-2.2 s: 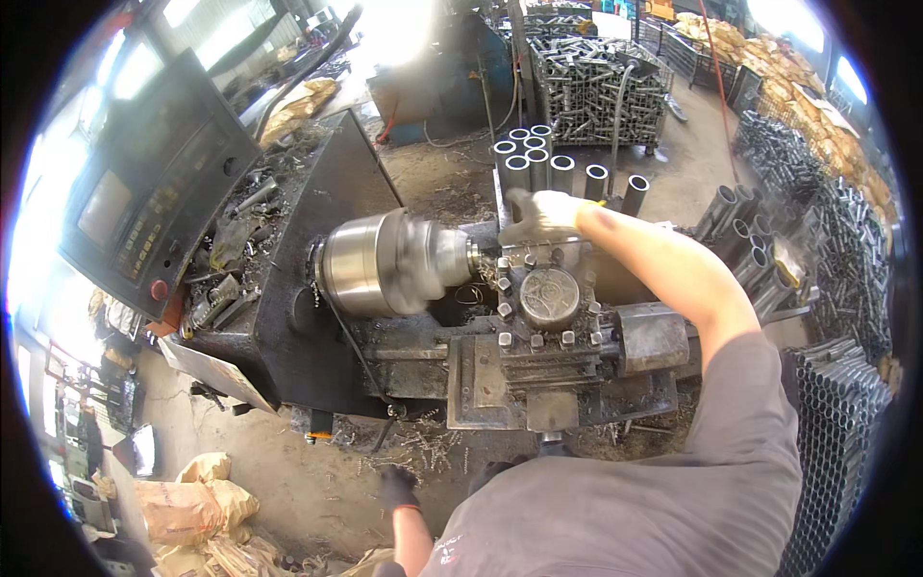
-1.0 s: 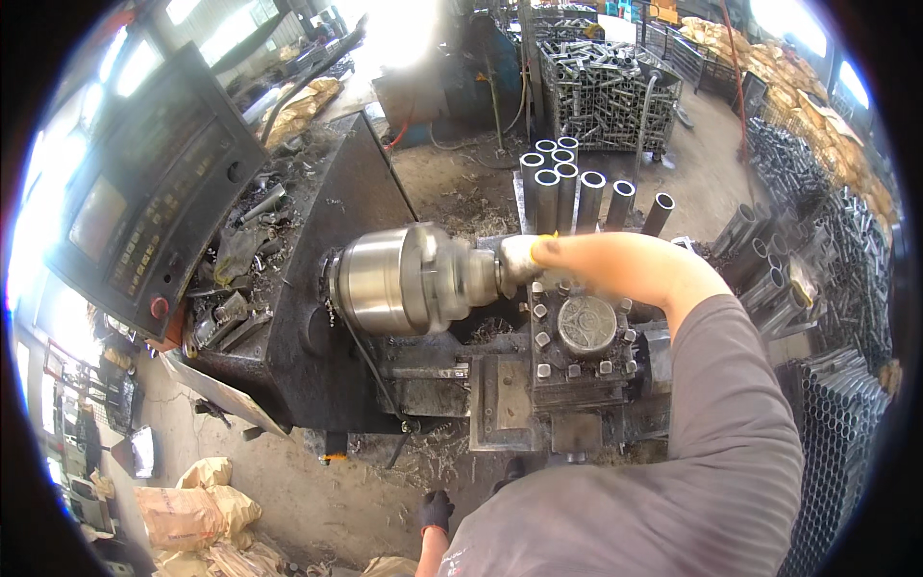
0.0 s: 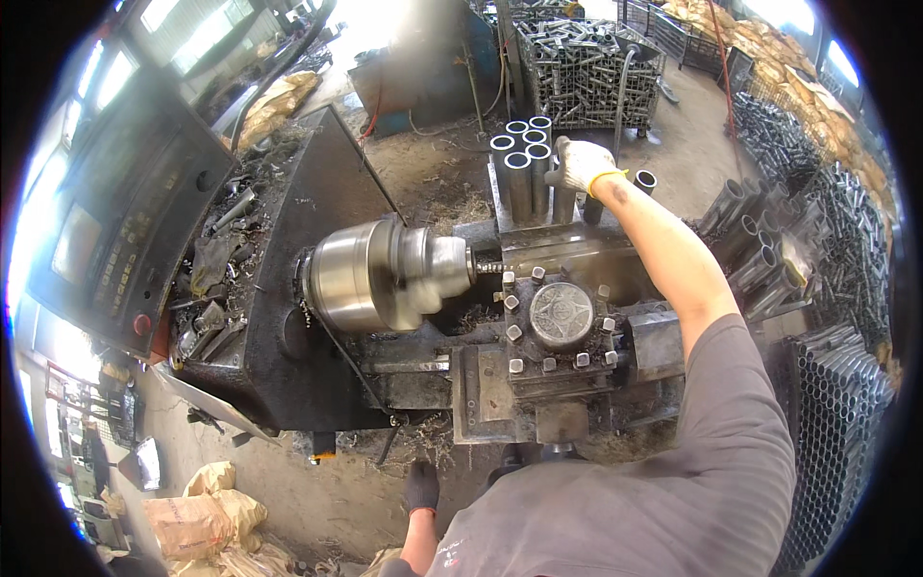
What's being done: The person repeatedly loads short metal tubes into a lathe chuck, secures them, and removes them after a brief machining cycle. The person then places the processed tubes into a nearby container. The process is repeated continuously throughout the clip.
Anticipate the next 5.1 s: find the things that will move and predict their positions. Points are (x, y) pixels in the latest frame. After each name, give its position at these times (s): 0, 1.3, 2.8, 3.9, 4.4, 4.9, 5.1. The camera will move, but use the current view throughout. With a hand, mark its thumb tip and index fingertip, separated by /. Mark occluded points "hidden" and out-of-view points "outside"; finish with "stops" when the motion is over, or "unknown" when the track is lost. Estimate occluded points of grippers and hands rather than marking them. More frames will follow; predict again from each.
short steel tube: (564, 185) hidden (682, 291) outside outside outside outside
short steel tube: hidden (509, 257) (461, 275) hidden hidden hidden hidden
left hand: (431, 466)/(428, 463) (358, 446)/(367, 443) (180, 279)/(149, 266) outside outside/(621, 576) outside outside
right hand: (556, 172)/(566, 152) (552, 270)/(559, 252) (688, 298)/(687, 250) outside outside outside unknown

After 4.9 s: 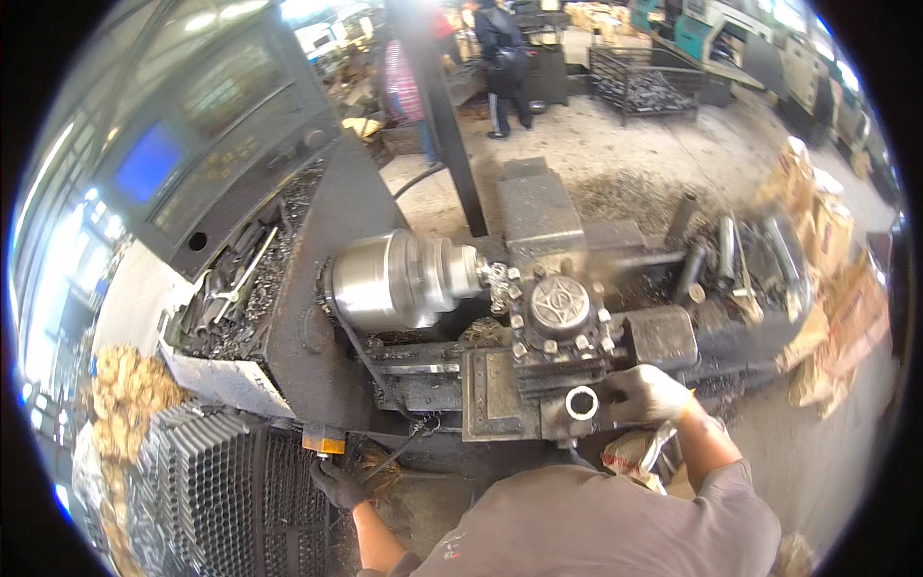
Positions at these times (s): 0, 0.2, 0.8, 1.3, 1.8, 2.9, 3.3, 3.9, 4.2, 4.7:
short steel tube: (575, 413) (575, 413) (575, 413) (575, 413) (575, 413) (568, 410) (519, 265) (517, 267) (515, 271) (473, 270)
short steel tube: (480, 270) (480, 270) (480, 270) (485, 268) (538, 203) hidden hidden hidden hidden hidden
left hand: (325, 463)/(316, 464) (329, 458)/(327, 455) (419, 516)/(418, 519) (443, 493)/(437, 489) (391, 387)/(362, 377) (373, 351)/(346, 328) (374, 363)/(342, 345) (319, 466)/(332, 458) stops
right hand: (598, 408)/(597, 384) (561, 302)/(553, 273) (575, 204)/(577, 201) (506, 286)/(512, 272) (563, 232)/(562, 218) (567, 414)/(572, 396) (580, 274)/(568, 249) (560, 277)/(559, 267) (546, 280)/(542, 270) (519, 259)/(508, 215)

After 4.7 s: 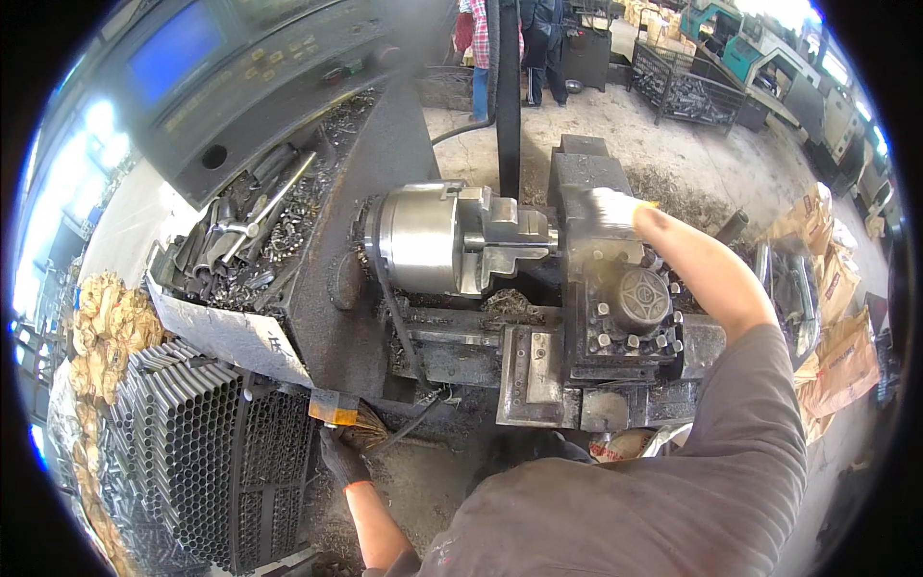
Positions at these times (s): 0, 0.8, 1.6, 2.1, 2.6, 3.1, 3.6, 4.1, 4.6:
left hand: (320, 429)/(336, 429) (367, 116)/(328, 76) outside outside outside outside outside outside outside
right hand: (577, 237)/(569, 189) (702, 166)/(706, 161) (389, 546)/(379, 540) (393, 502)/(395, 499) (391, 544)/(394, 540) (390, 537)/(388, 536) (202, 518)/(195, 517) (184, 474)/(185, 473) (180, 550)/(178, 545)

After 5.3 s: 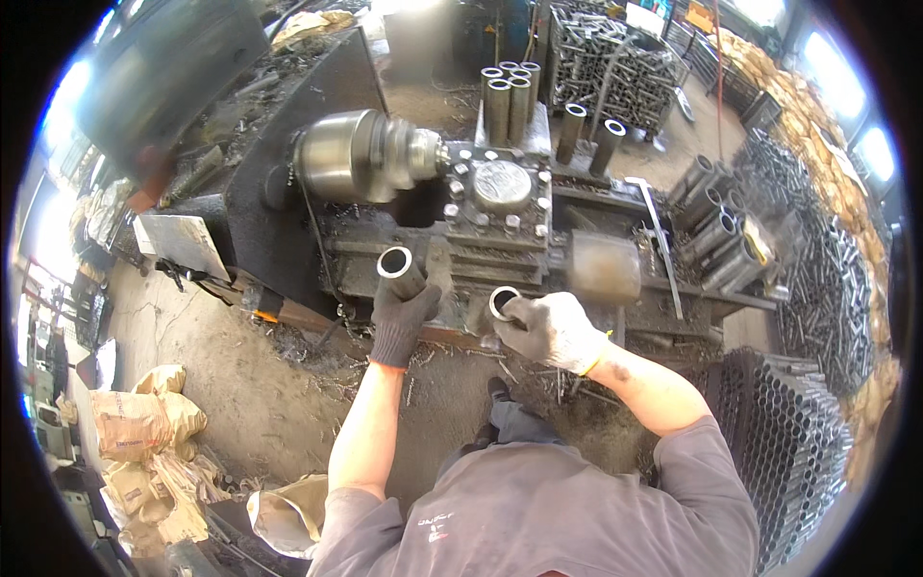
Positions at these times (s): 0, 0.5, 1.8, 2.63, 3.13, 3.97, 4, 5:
short steel tube: (440, 154) (440, 154) (481, 175) (439, 119) hidden hidden hidden (426, 348)
short steel tube: (402, 276) (429, 270) (439, 272) (434, 182) (482, 171) (443, 154) stops
left hand: (438, 294)/(426, 278) (450, 282)/(442, 271) (452, 159)/(451, 143) (448, 199)/(439, 186) (325, 311)/(329, 316) (253, 337)/(265, 339) (252, 336)/(264, 339) (440, 382)/(427, 324)
right hand: (500, 330)/(518, 327) (537, 154)/(528, 131) (513, 186)/(507, 185) (448, 134)/(439, 136) (518, 189)/(528, 181) (525, 185)/(522, 176) (538, 187)/(537, 180) (421, 374)/(398, 351)

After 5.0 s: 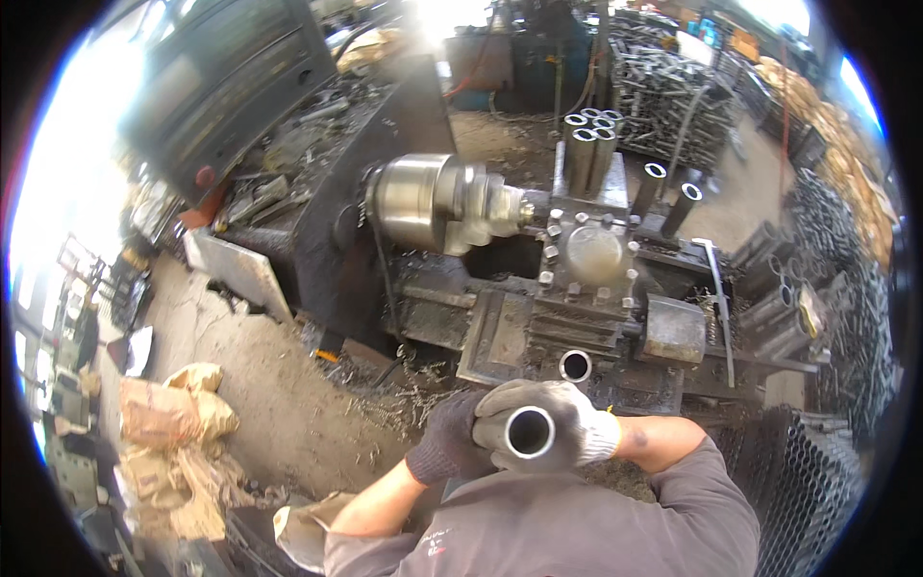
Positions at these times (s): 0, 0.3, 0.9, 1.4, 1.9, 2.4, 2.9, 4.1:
short steel tube: (512, 431) (477, 460) (356, 573) outside outside stops
left hand: (511, 451)/(506, 395) (443, 496)/(433, 490) outside outside outside outside outside outside
right hand: (502, 452)/(485, 433) (465, 482)/(449, 463) outside/(350, 562) outside outside unknown

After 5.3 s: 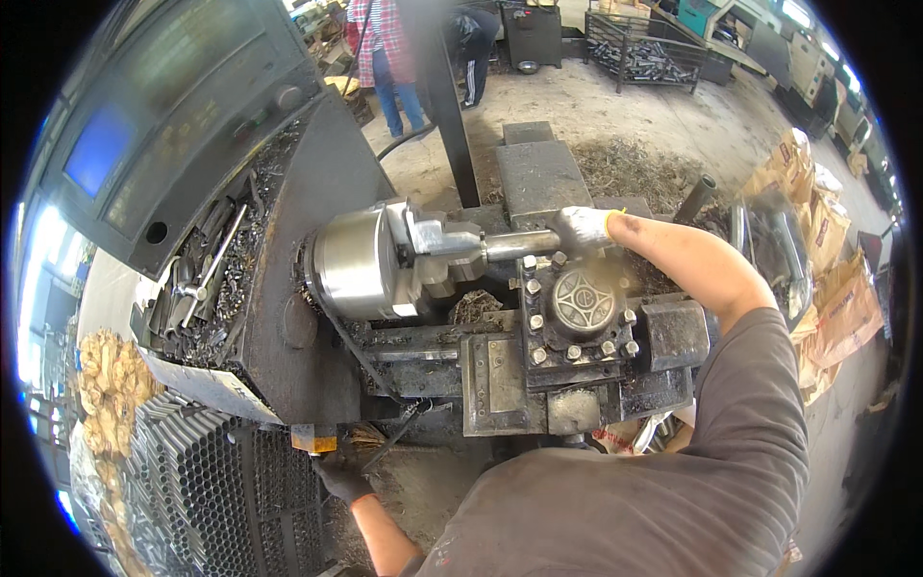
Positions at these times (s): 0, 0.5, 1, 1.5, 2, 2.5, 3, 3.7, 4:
short steel tube: (519, 244) (480, 237) (482, 244) (482, 244) hidden hidden hidden hidden hidden
short steel tube: hidden hidden hidden hidden hidden hidden (192, 505) outside outside
left hand: (313, 456)/(324, 446) (319, 448)/(326, 448) (271, 223)/(238, 195) (425, 380)/(412, 360) outside outside outside outside outside
right hand: (559, 255)/(555, 243) (500, 247)/(478, 195) (637, 363)/(621, 343) (555, 437)/(536, 426) (392, 547)/(383, 540) (208, 532)/(217, 537) (186, 493)/(187, 499) outside outside

